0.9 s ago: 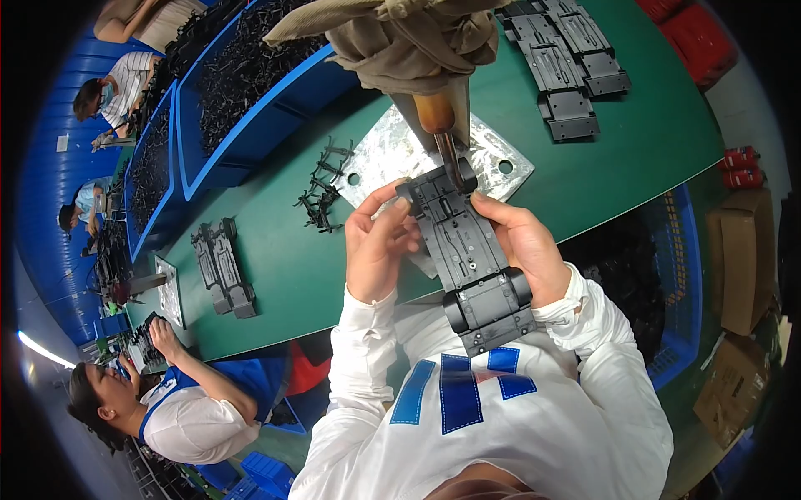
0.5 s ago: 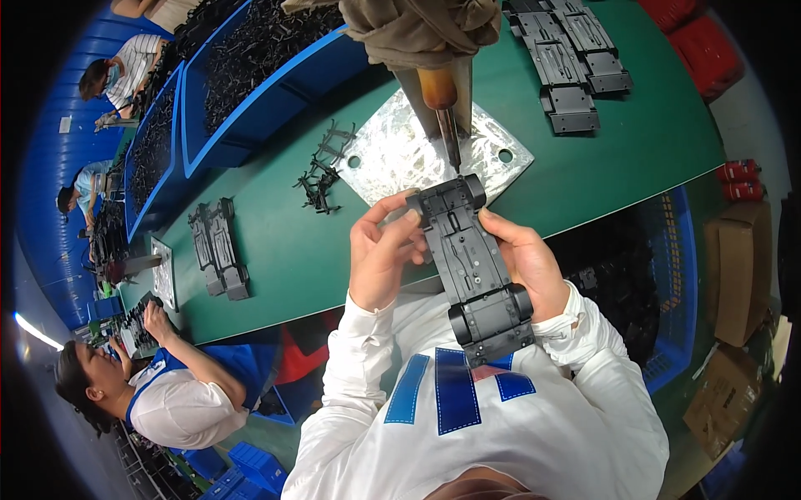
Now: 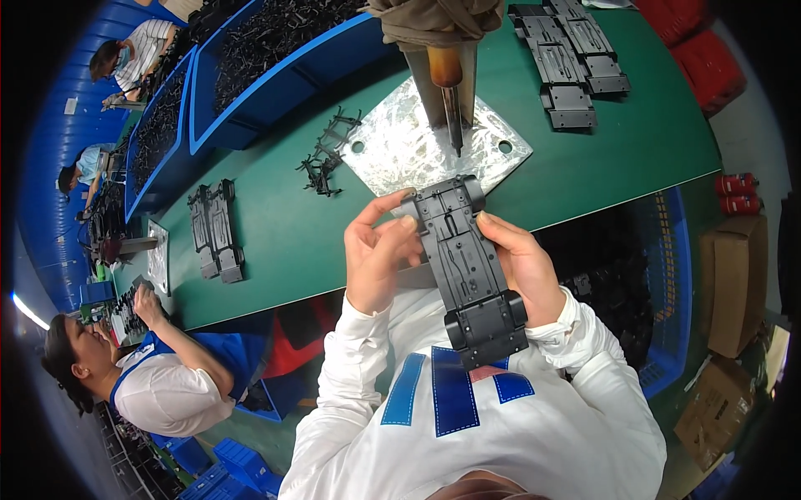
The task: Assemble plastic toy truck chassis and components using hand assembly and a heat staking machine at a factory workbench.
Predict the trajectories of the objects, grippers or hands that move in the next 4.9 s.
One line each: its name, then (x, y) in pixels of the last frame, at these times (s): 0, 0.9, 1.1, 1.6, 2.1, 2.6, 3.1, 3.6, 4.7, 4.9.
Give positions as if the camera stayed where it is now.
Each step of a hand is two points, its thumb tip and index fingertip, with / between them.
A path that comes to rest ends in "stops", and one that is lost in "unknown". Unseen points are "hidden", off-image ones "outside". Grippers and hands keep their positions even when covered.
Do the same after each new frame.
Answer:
black plastic toy truck chassis: (466, 267) (460, 227) stops
left hand: (408, 220)/(409, 195) (405, 172)/(410, 158) (404, 170)/(409, 155) stops
right hand: (485, 216)/(454, 221) (477, 171)/(447, 179) (479, 168)/(447, 176) stops

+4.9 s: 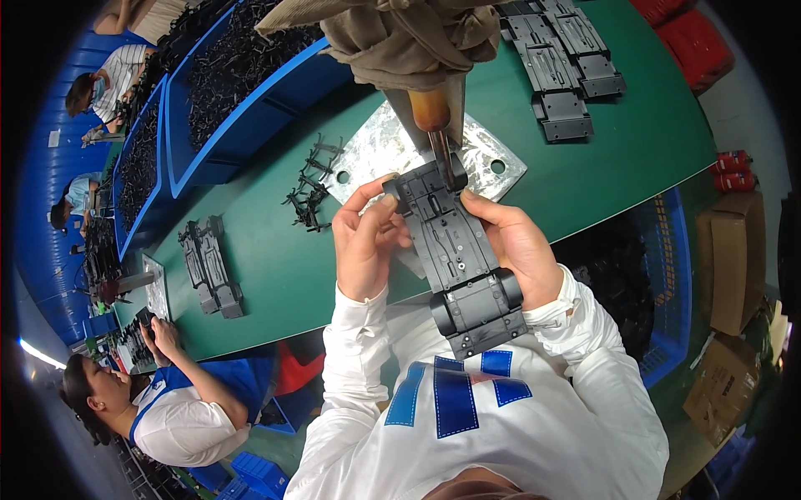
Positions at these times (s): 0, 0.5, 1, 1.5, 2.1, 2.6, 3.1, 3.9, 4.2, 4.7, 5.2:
black plastic toy truck chassis: (453, 254) (454, 255) (470, 288) (464, 378) (454, 473) (447, 465) (440, 462) (438, 335) (439, 334) (444, 333) (432, 321)
left hand: (389, 199)/(393, 180) (390, 200)/(394, 181) (412, 242)/(409, 221) (415, 401)/(355, 344) (433, 491)/(372, 490) (424, 483)/(366, 480) (424, 498)/(360, 471) (375, 320)/(362, 267) (376, 315)/(364, 264) (379, 312)/(365, 262) (377, 294)/(353, 246)
right hand: (466, 192)/(436, 199) (469, 194)/(439, 200) (489, 233)/(453, 242) (502, 358)/(460, 340) (499, 453)/(472, 454) (496, 444)/(463, 441) (493, 442)/(466, 442) (462, 292)/(427, 303) (465, 291)/(427, 300) (466, 286)/(431, 299) (450, 271)/(428, 275)

